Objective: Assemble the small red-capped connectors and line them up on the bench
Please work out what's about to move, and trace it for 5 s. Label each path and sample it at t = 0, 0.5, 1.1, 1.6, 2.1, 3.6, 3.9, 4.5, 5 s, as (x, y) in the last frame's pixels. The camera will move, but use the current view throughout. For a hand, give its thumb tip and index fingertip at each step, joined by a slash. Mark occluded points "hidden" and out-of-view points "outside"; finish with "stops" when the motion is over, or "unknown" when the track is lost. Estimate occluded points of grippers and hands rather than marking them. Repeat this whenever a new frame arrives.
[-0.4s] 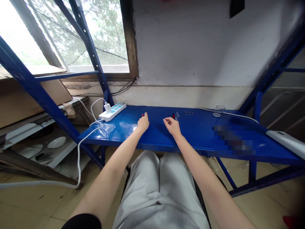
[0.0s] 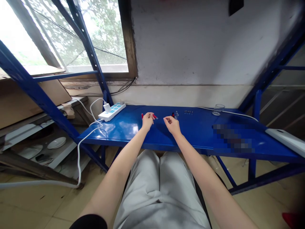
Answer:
small red connector: (154, 117) (162, 118) (161, 118) (158, 118) (159, 117) (160, 119) (167, 120) (173, 119) (173, 120)
small clear connector cap: (157, 119) (166, 118) (166, 119) (162, 119) (162, 118) (176, 122) stops
left hand: (152, 113)/(154, 114) (159, 117)/(160, 117) (158, 117)/(160, 117) (155, 115)/(157, 116) (158, 117)/(159, 117) (162, 119)/(161, 120) (168, 121)/(167, 121) (174, 121)/(172, 122) (174, 122)/(172, 124)
right hand: (165, 119)/(164, 120) (168, 117)/(167, 120) (167, 118)/(166, 121) (164, 120)/(162, 119) (165, 120)/(163, 119) (176, 122)/(178, 123) (177, 123)/(178, 124) (178, 122)/(179, 123) (181, 121)/(181, 123)

